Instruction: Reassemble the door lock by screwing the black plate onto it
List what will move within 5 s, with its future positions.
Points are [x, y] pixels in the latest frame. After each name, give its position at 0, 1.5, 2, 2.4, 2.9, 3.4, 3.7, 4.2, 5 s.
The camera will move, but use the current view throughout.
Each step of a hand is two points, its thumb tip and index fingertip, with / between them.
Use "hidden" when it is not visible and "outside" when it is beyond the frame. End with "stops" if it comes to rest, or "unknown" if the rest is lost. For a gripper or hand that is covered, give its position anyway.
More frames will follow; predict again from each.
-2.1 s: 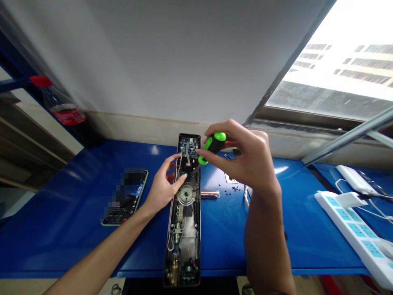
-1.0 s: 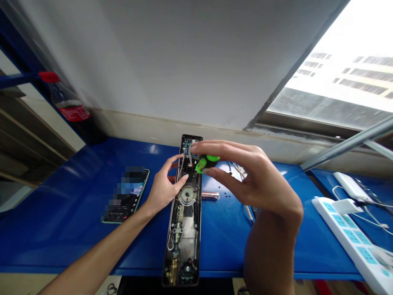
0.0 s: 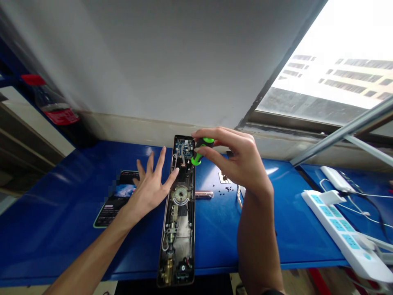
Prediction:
left hand: [175, 171]/[163, 149] [179, 175]/[170, 153] [181, 176]/[173, 150] [180, 177]/[177, 153] [178, 175]/[176, 153] [180, 176]/[169, 152] [180, 177]/[173, 152] [184, 181]/[181, 154] [184, 180]/[182, 156]
right hand: [200, 150]/[189, 138] [208, 140]/[189, 125] [203, 146]/[185, 131] [202, 149]/[187, 130] [205, 147]/[188, 122] [206, 143]/[192, 120] [200, 148]/[191, 132] [195, 154]/[190, 137] [199, 152]/[188, 137]

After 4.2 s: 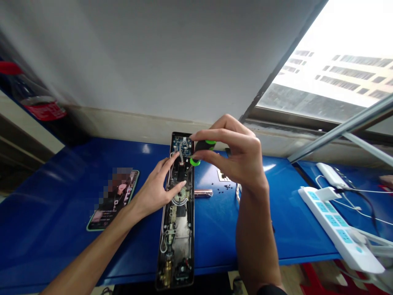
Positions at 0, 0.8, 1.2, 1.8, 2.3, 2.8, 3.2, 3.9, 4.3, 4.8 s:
green and black screwdriver: [199, 154] [197, 154] [196, 151] [204, 149] [231, 154] [221, 160] [224, 156] [218, 145] [210, 142] [207, 143]
left hand: [183, 180]/[179, 152] [182, 180]/[180, 154] [182, 181]/[181, 155] [172, 171]/[165, 151] [185, 183]/[186, 161] [186, 190]/[193, 173] [188, 191]/[195, 174] [185, 183]/[186, 168] [180, 178]/[184, 173] [181, 178]/[183, 177]
right hand: [195, 154]/[190, 136] [200, 152]/[188, 136] [202, 151]/[185, 127] [208, 151]/[197, 126] [228, 151]/[224, 141] [219, 158]/[216, 151] [222, 151]/[218, 142] [224, 133]/[232, 114] [216, 131]/[222, 114] [212, 133]/[216, 114]

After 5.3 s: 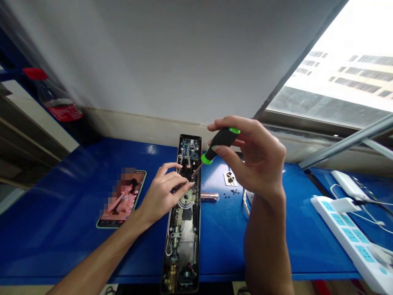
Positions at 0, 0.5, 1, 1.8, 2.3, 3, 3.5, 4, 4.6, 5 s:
green and black screwdriver: [213, 151] [215, 149] [217, 149] [215, 150] [214, 151] [213, 150] [208, 142] [191, 150] [189, 152] [188, 155]
left hand: [190, 183]/[190, 184] [189, 181]/[189, 180] [188, 180]/[189, 179] [187, 180]/[186, 181] [188, 181]/[186, 182] [187, 180]/[183, 184] [170, 167]/[177, 162] [177, 175]/[178, 157] stops
right hand: [216, 146]/[213, 124] [217, 142]/[212, 119] [220, 141]/[222, 114] [216, 142]/[219, 123] [215, 144]/[217, 120] [207, 150]/[210, 121] [205, 149]/[214, 114] [191, 157]/[186, 129] [186, 159]/[181, 135] [186, 160]/[174, 141]

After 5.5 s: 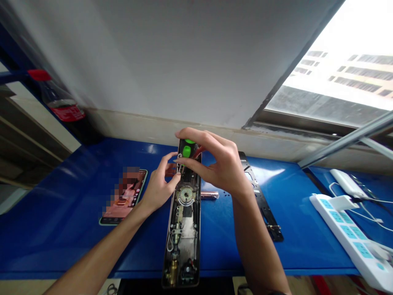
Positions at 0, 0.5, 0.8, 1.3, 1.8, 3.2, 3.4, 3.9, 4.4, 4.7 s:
right hand: [183, 159]/[175, 136] [184, 157]/[178, 137] [195, 152]/[178, 135] [190, 152]/[178, 139] [186, 155]/[179, 139] [186, 153]/[174, 133] [190, 152]/[175, 131] [189, 154]/[182, 134] [186, 154]/[179, 136] [190, 157]/[170, 140]

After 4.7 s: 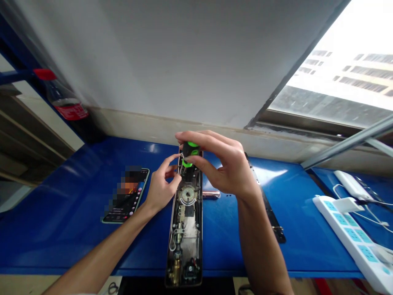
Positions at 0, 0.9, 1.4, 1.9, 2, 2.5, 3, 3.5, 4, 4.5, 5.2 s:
green and black screwdriver: [190, 154] [193, 153] [245, 139] [210, 182] [209, 186] [201, 199] stops
open door lock body: [187, 211] [190, 210] [188, 207] [183, 199] stops
small black metal plate: hidden hidden [232, 176] [232, 176] [232, 176] [232, 176] [232, 176] [232, 176] [234, 175] [220, 177] [186, 181]
left hand: [180, 175]/[181, 157] [179, 173]/[176, 158] [181, 166]/[176, 153] [178, 167]/[177, 151] [180, 175]/[180, 157] [182, 199]/[188, 181] [215, 201]/[222, 196] [236, 177]/[236, 177] [238, 178]/[237, 179] [227, 183]/[226, 180] [185, 187]/[188, 184]
right hand: [194, 156]/[174, 138] [185, 156]/[181, 141] [244, 139]/[256, 120] [216, 201]/[203, 200] [214, 206]/[200, 206] [210, 221]/[205, 218] [226, 207]/[225, 225] [243, 203]/[234, 192] [245, 206]/[238, 205] [242, 209]/[235, 194] [217, 181]/[211, 175]

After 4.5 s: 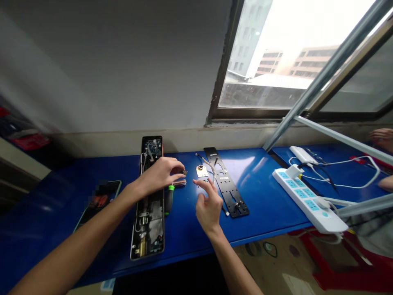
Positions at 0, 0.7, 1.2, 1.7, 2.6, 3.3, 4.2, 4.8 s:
green and black screwdriver: [170, 195] [170, 195] [170, 195] [170, 195] [186, 186] [212, 168] [209, 168] [199, 169]
small black metal plate: [184, 173] [153, 184] [155, 183] [154, 184] hidden hidden hidden hidden
left hand: [185, 176]/[185, 174] [148, 188]/[152, 184] [151, 187]/[155, 184] [150, 188]/[155, 185] [160, 199]/[168, 191] [189, 194]/[188, 190] [182, 190]/[186, 185] [171, 193]/[172, 191]
right hand: [204, 196]/[195, 183] [177, 176]/[170, 172] [180, 179]/[172, 177] [177, 182]/[170, 181] [185, 194]/[182, 186] [208, 165]/[213, 160] [210, 162]/[217, 156] [200, 161]/[208, 153]

